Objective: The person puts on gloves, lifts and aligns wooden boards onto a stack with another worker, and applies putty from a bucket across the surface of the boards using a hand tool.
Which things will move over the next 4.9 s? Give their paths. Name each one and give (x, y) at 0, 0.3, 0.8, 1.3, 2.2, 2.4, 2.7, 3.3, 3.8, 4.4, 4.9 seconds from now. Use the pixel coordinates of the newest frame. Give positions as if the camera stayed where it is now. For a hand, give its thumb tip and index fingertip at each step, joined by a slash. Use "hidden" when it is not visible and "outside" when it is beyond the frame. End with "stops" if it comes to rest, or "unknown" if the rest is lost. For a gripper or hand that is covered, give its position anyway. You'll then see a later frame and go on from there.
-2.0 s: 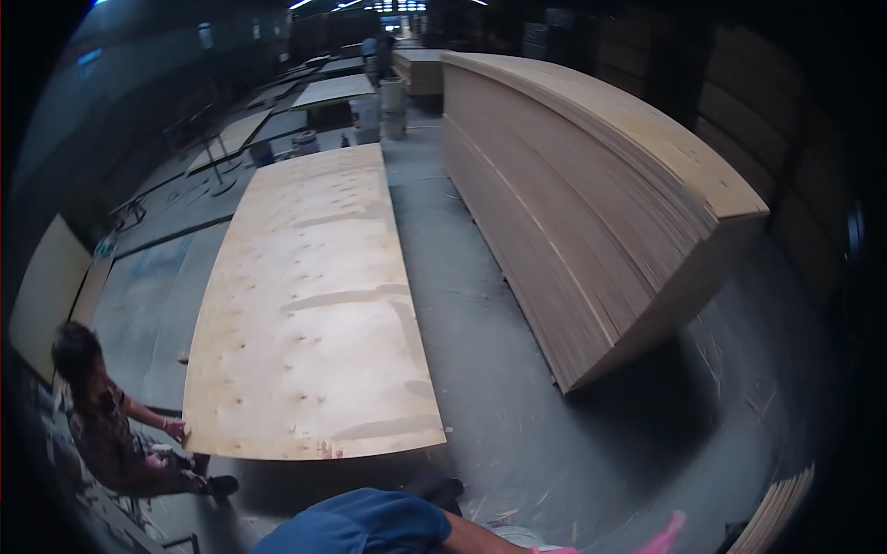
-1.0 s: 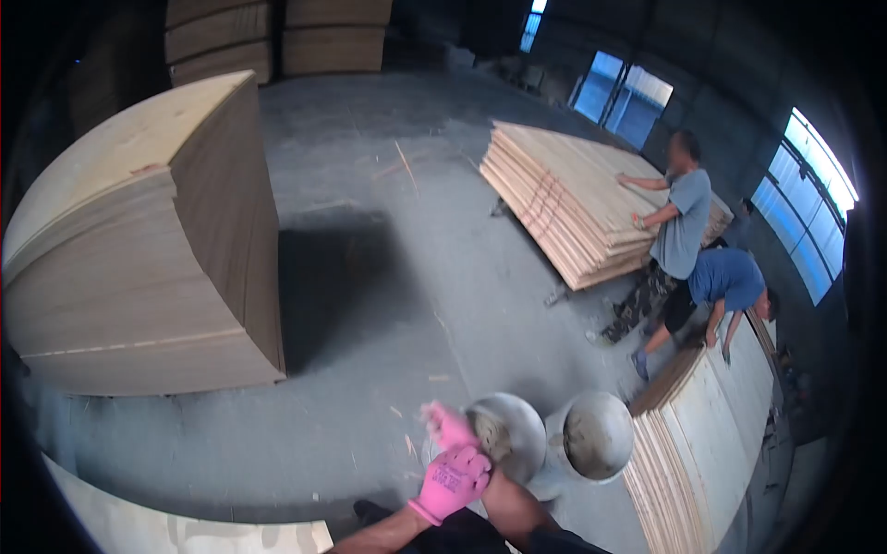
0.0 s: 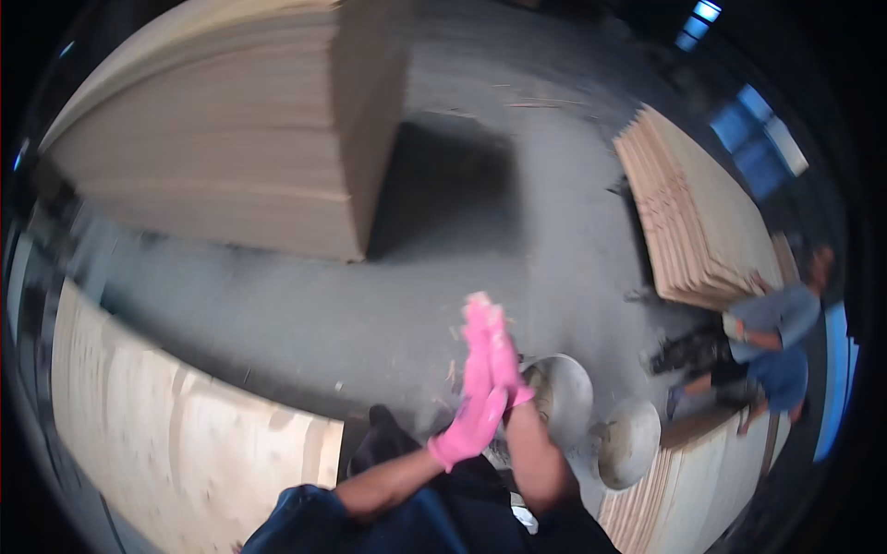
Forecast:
metal putty knife: hidden hidden hidden hidden (529, 421) (523, 420) (525, 417) (509, 413) hidden hidden hidden
left hand: (497, 374)/(476, 321) (458, 349)/(416, 321) (397, 402)/(374, 379) (397, 410)/(379, 398) (481, 432)/(468, 421) (503, 426)/(487, 417) (510, 413)/(491, 395) (505, 407)/(495, 386) stops
right hand: (493, 322)/(469, 302) (428, 348)/(422, 325) (388, 385)/(382, 368) (413, 414)/(405, 400) (528, 423)/(532, 426) (516, 419)/(516, 422) (519, 415)/(518, 419) (507, 410)/(508, 413) (505, 408)/(505, 409) (490, 419)/(485, 417) (507, 415)/(507, 417)

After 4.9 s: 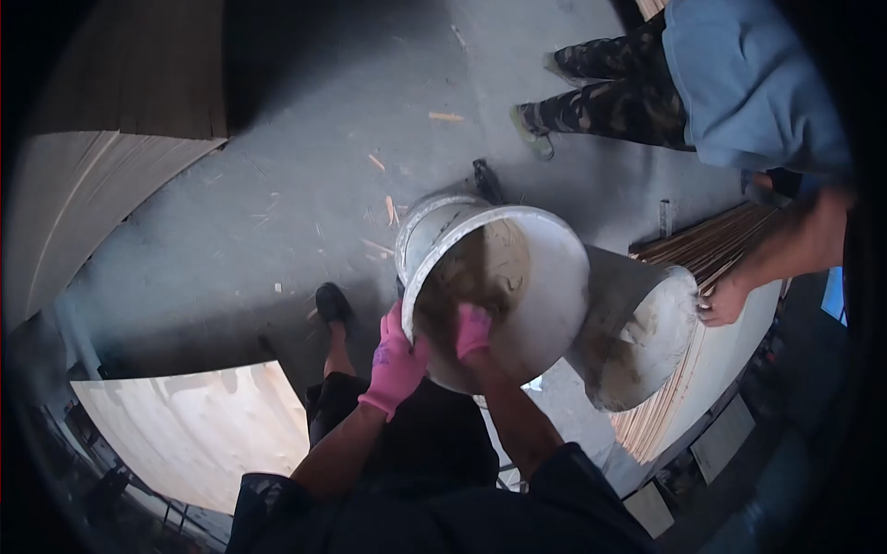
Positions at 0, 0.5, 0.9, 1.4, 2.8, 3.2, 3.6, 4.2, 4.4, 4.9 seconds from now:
metal putty knife: hidden (460, 303) (474, 299) (501, 282) (457, 362) (471, 342) (489, 343) (491, 335) (493, 330) (472, 340)
dark-bladed scraper: hidden hidden hidden hidden (504, 384) (513, 407) (513, 425) (524, 405) (518, 406) (486, 387)
left hand: (423, 338)/(399, 300) (423, 337)/(400, 299) (422, 333)/(398, 295) (422, 337)/(389, 299) (478, 350)/(455, 341) (476, 346)/(461, 345) (484, 363)/(477, 356) (461, 346)/(460, 345) (462, 342)/(461, 340) (443, 348)/(438, 348)
right hand: (458, 309)/(460, 308) (463, 305)/(463, 306) (470, 303)/(476, 299) (524, 289)/(519, 278) (498, 388)/(504, 393) (506, 405)/(500, 410) (506, 434)/(501, 430) (528, 425)/(507, 419) (510, 431)/(489, 424) (485, 416)/(469, 411)

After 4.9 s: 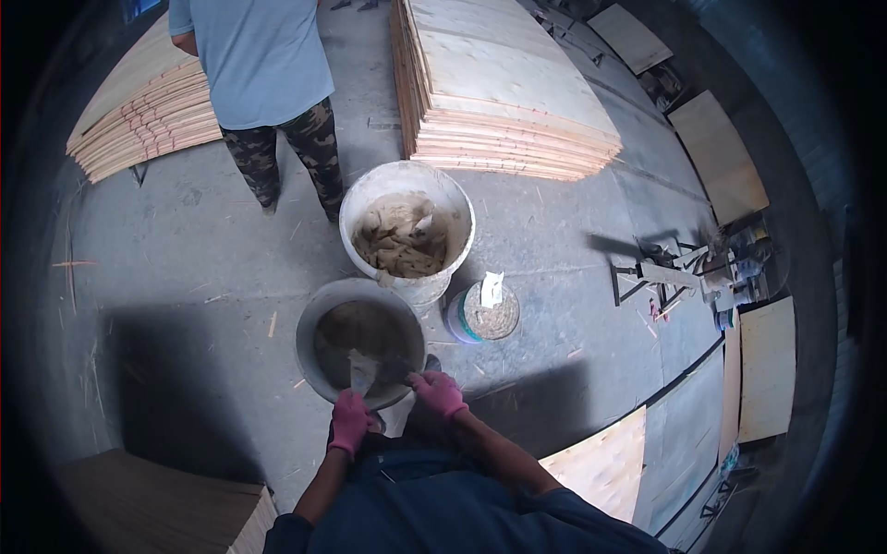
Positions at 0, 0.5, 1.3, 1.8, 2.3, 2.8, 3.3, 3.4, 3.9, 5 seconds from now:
metal putty knife: (360, 375) (356, 365) (350, 366) (355, 352) (359, 370) (362, 365) (371, 350) (375, 354) (386, 366) (369, 408)
dark-bladed scraper: (395, 371) (360, 389) (372, 360) (358, 353) (391, 345) (424, 336) (454, 327) (481, 326) (504, 295) (444, 352)
left hand: (358, 395)/(363, 396) (363, 389)/(362, 386) (347, 383)/(351, 380) (356, 372)/(361, 372) (358, 389)/(357, 383) (368, 386)/(366, 384) (360, 370)/(370, 378) (366, 371)/(376, 377) (389, 383)/(399, 390) (358, 423)/(370, 415)
right hand: (413, 376)/(419, 382) (383, 401)/(383, 394) (390, 369)/(393, 370) (373, 379)/(376, 374) (370, 377)/(376, 369) (375, 378)/(381, 374) (467, 339)/(462, 344) (490, 337)/(485, 344) (506, 309)/(506, 313) (382, 397)/(369, 390)

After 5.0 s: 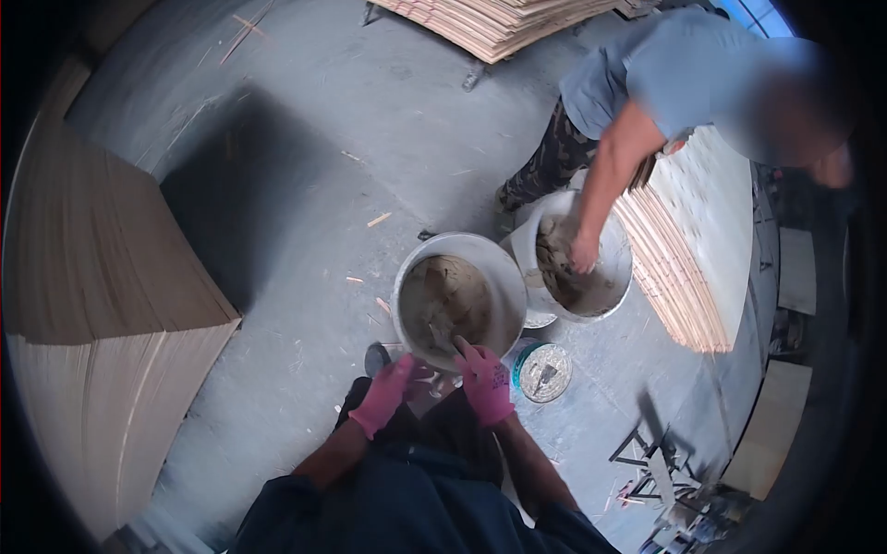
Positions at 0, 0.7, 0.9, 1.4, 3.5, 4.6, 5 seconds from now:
metal putty knife: (441, 360) (440, 327) (442, 293) (420, 306) hidden (448, 302) (393, 310)
left hand: (419, 363)/(428, 364) (430, 339)/(426, 331) (416, 346)/(390, 331) (419, 351)/(400, 336) (388, 494)/(384, 489) (387, 321)/(415, 301) (314, 314)/(290, 289)
right hand: (460, 362)/(456, 347) (447, 322)/(441, 318) (440, 291)/(438, 288) (414, 305)/(412, 305) (393, 331)/(385, 315) (466, 302)/(451, 285) (357, 313)/(351, 292)

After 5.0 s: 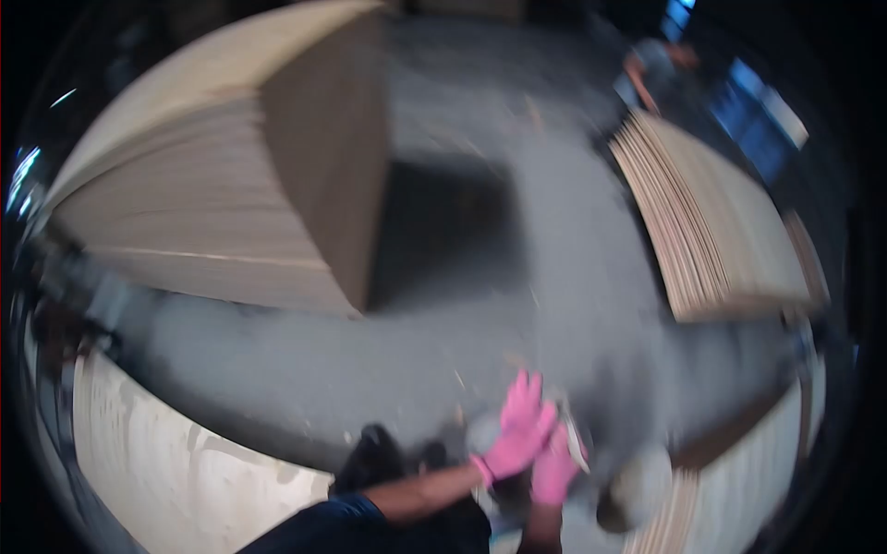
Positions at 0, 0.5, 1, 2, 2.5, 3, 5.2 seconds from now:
metal putty knife: (574, 440) (384, 142) outside (233, 30) (237, 36) (179, 70) hidden
left hand: (544, 407)/(531, 379) (226, 296)/(220, 274) (130, 119)/(126, 109) (117, 120)/(117, 114) (111, 127)/(109, 122) (111, 130)/(112, 122) unknown
right hand: (555, 426)/(557, 411) (402, 134)/(392, 118) outside (230, 26)/(235, 26) (230, 38)/(245, 28) (177, 67)/(183, 67) unknown

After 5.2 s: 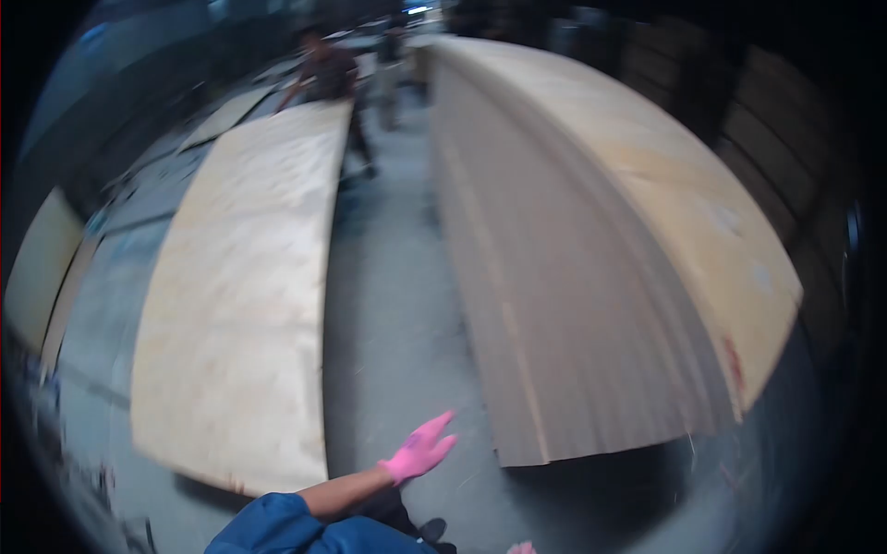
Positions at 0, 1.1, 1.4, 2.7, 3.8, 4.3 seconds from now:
large patched plywood sheet: (243, 277) (192, 342) (197, 347) (239, 343) (114, 342) (178, 347)

